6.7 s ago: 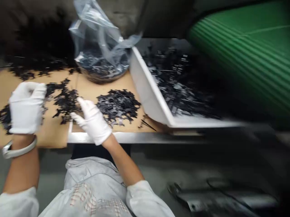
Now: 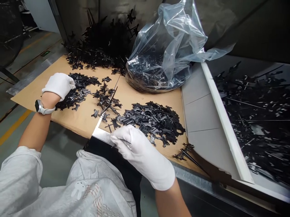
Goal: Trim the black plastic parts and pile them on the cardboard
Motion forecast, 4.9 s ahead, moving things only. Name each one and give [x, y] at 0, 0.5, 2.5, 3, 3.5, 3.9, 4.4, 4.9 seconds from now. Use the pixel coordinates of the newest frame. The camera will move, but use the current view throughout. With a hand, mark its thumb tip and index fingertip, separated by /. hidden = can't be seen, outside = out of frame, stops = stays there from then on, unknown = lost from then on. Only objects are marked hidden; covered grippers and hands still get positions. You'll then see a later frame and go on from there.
black plastic sprue with parts: [116, 131] [121, 136] [205, 166] [200, 170] [194, 172] hidden hidden hidden
left hand: [72, 85]/[71, 87] [115, 132]/[110, 138] unknown
right hand: [115, 137]/[114, 143] [115, 148]/[113, 149] [220, 170]/[208, 168] [220, 171]/[232, 177] [206, 179]/[220, 188] [196, 174]/[197, 172] [204, 178]/[204, 169] [189, 179]/[166, 170]

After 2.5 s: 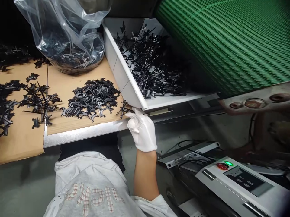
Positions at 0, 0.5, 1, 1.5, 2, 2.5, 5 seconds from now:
black plastic sprue with parts: [130, 111] [132, 115] [129, 119] hidden hidden hidden hidden
right hand: [135, 108]/[133, 110] [137, 108]/[145, 107] [134, 119]/[141, 119] [132, 118]/[133, 116] [134, 118]/[134, 112] [121, 127]/[109, 132] unknown

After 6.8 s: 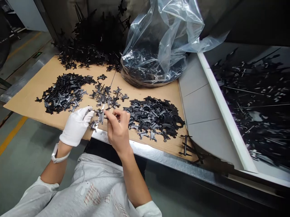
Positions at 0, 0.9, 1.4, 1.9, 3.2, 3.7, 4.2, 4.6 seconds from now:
black plastic sprue with parts: [99, 118] [102, 131] [95, 132] [103, 122] [124, 154] [200, 158] [207, 159] hidden
left hand: [90, 112]/[92, 109] [93, 117]/[93, 125] [91, 116]/[92, 117] [70, 88]/[70, 89] unknown
right hand: [111, 119]/[103, 111] [108, 132]/[102, 140] [105, 137]/[102, 143] [111, 127]/[105, 129] [143, 166]/[131, 161] [215, 169]/[203, 158] [215, 173]/[214, 168] [200, 171]/[195, 163]

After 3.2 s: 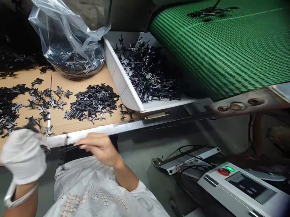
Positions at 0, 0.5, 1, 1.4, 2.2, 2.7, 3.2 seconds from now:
black plastic sprue with parts: [68, 145] [129, 116] [131, 114] hidden hidden hidden hidden
black plastic sprue with parts: [43, 125] [43, 125] [43, 125] [47, 126] [39, 128] [54, 121] [37, 135]
right hand: [85, 145]/[78, 147] [135, 118]/[131, 115] [136, 120]/[136, 117] [127, 124]/[123, 121] [39, 128]/[35, 133] [64, 120]/[61, 123] [50, 133]/[43, 137]

